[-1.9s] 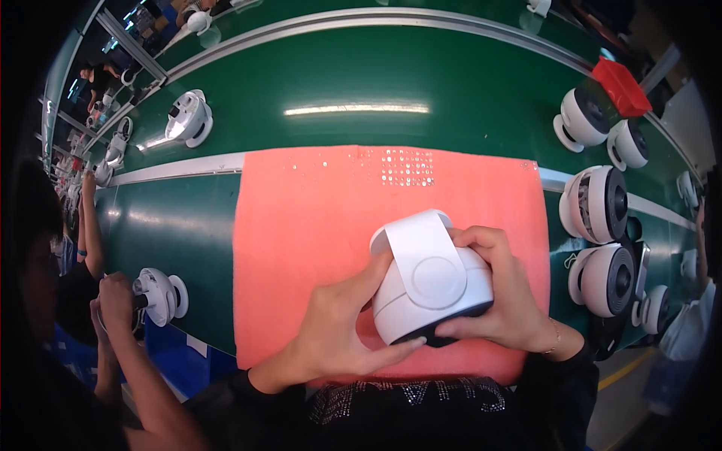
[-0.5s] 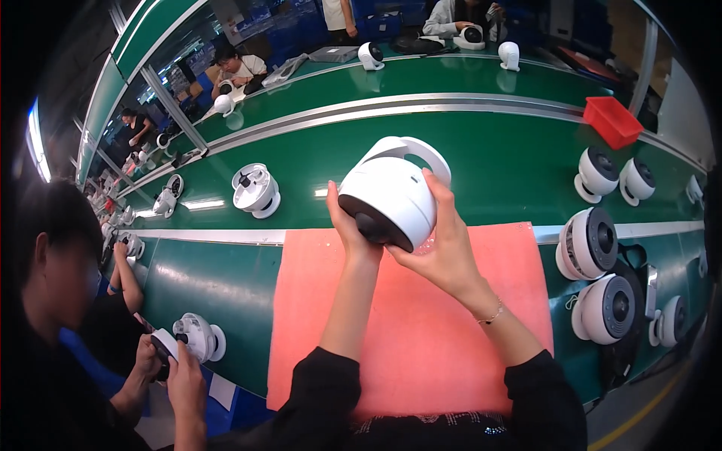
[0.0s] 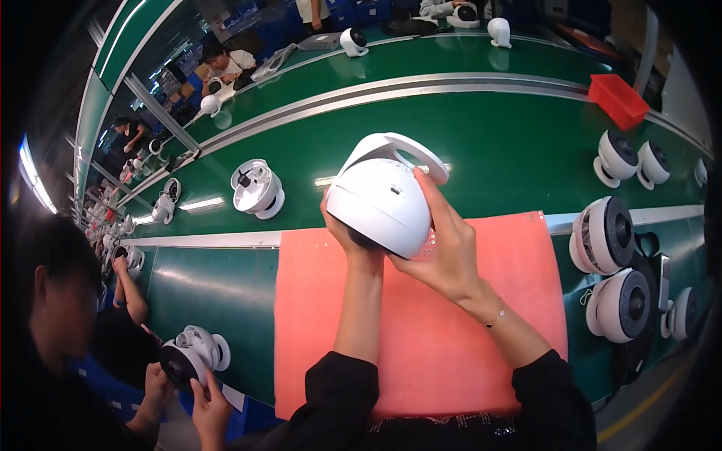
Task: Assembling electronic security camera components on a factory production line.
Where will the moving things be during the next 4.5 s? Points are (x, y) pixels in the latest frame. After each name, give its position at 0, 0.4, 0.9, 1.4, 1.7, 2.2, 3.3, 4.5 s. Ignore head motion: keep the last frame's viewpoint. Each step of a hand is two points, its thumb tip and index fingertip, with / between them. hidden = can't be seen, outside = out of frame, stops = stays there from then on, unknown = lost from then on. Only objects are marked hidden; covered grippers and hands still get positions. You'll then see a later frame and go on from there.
white dome security camera with black face: (381, 200) (406, 206) (413, 207) (467, 222) (483, 257) (465, 299) (417, 330) (429, 309)
left hand: (321, 194)/(355, 170) (341, 185)/(373, 185) (358, 184)/(382, 179) (420, 262)/(431, 208) (466, 311)/(452, 215) (463, 342)/(443, 261) (392, 356)/(396, 341) (400, 326)/(375, 317)
right hand: (395, 250)/(422, 171) (399, 239)/(429, 181) (422, 220)/(441, 177) (528, 167)/(477, 169) (506, 195)/(483, 211) (470, 348)/(471, 253) (425, 365)/(394, 311) (438, 272)/(465, 283)

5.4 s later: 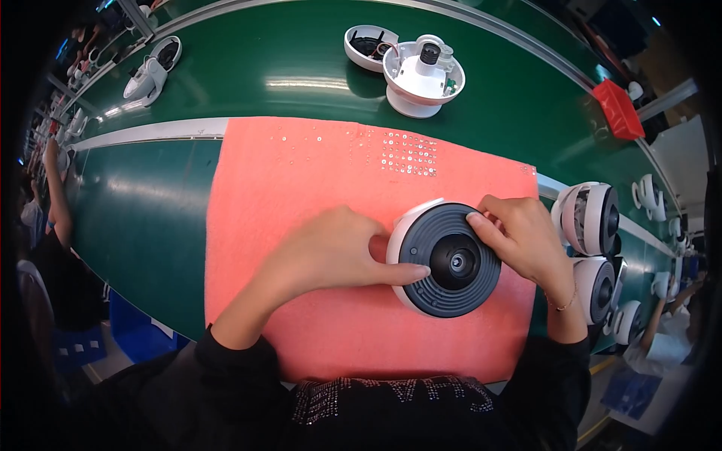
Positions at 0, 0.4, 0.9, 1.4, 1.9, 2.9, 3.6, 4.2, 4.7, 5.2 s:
white dome security camera with black face: (444, 259) (449, 250) (355, 82) (346, 75) (333, 68) (533, 124) stops
white dome security camera with black face: (420, 76) (420, 76) (420, 76) (420, 76) (420, 76) (436, 239) (439, 289) (508, 266) (518, 257) (531, 261)
left hand: (401, 277)/(369, 264) (445, 326)/(428, 206) (271, 44)/(363, 16) (322, 25)/(361, 5) (328, 23)/(337, 34) (252, 257)/(328, 237) (356, 399)/(355, 294) (424, 318)/(447, 277) (459, 307)/(437, 268) (470, 293)/(426, 290)
right hand: (469, 220)/(483, 228) (471, 299)/(492, 216) (514, 239)/(581, 27) (479, 114)/(535, 23) (531, 98)/(512, 106) (499, 249)/(482, 205) (454, 389)/(434, 374) (548, 287)/(525, 219) (520, 245)/(510, 217) (517, 214)/(532, 233)

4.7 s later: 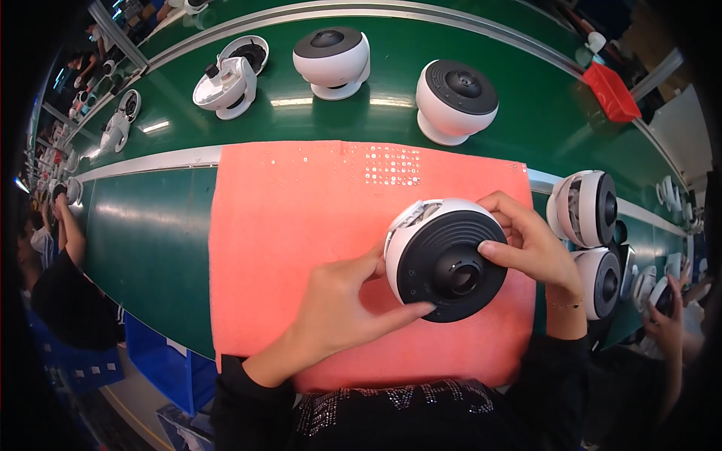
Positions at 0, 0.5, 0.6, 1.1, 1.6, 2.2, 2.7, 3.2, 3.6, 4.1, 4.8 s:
white dome security camera with black face: (447, 259) (471, 262) (479, 263) (512, 256) (394, 272) hidden outside (225, 69) (247, 13) stops
white dome security camera with black face: (228, 82) (228, 82) (228, 82) (228, 82) (228, 82) (228, 82) (228, 82) (228, 82) (375, 12) outside (381, 373)
left hand: (414, 309)/(396, 272) (434, 295)/(391, 292) (439, 296)/(396, 295) (477, 281)/(427, 286) (402, 289)/(393, 237) (297, 274)/(305, 145) (203, 109)/(259, 80) (195, 72)/(212, 83) (351, 57)/(328, 70) (232, 33)/(277, 52) (433, 323)/(427, 319)
right hand: (478, 246)/(469, 218) (479, 215)/(504, 232) (485, 218)/(509, 231) (506, 281)/(510, 235) (431, 244)/(423, 215) (420, 308)/(440, 104) (314, 133)/(367, 45) (506, 69)/(489, 60) (507, 59)/(488, 48) (520, 157)/(538, 87) (424, 387)/(431, 333)

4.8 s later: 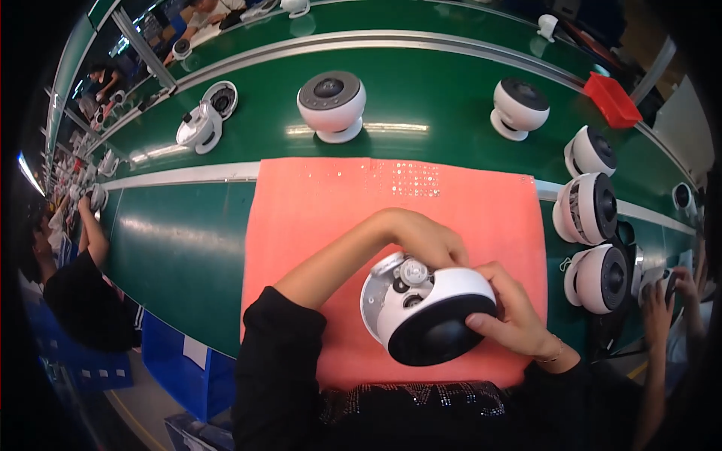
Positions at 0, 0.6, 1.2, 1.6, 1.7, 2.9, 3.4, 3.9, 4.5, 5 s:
white dome security camera with black face: (429, 309) (411, 297) (411, 293) (406, 294) (407, 295) (407, 290) (382, 207) (374, 102) (430, 92) (437, 114)
white dome security camera with black face: (204, 121) (204, 121) (204, 121) (204, 121) (204, 121) (204, 121) (204, 121) (204, 121) (204, 121) (305, 118)
left hand: (463, 283)/(457, 287) (386, 322)/(368, 270) (378, 344)/(379, 306) (377, 317)/(356, 292) (375, 320)/(344, 305) (390, 311)/(385, 266) (363, 253)/(338, 172) (318, 109)/(352, 91) (294, 109)/(278, 114) (239, 113)/(254, 116)
right hand: (462, 324)/(463, 282) (425, 290)/(438, 266) (431, 289)/(439, 263) (417, 272)/(439, 268) (417, 269)/(442, 269) (418, 283)/(415, 247) (393, 225)/(406, 147) (396, 149)/(430, 81) (446, 95)/(443, 103) (427, 171)/(433, 117)

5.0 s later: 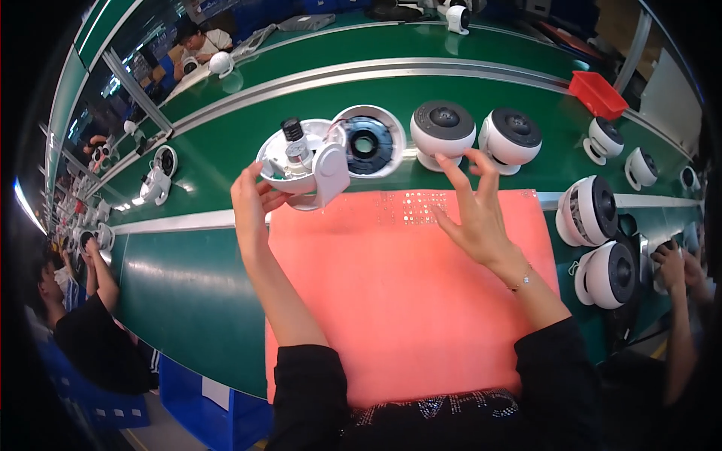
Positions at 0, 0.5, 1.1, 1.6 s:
white dome security camera with black face: (314, 160) (379, 237) (422, 332) (414, 338)
left hand: (252, 163)/(266, 164) (348, 192)/(361, 187) (379, 285)/(386, 287) (413, 368)/(382, 348)
right hand: (445, 206)/(448, 156) (481, 287)/(507, 272) (446, 334)/(435, 300) (422, 323)/(425, 304)

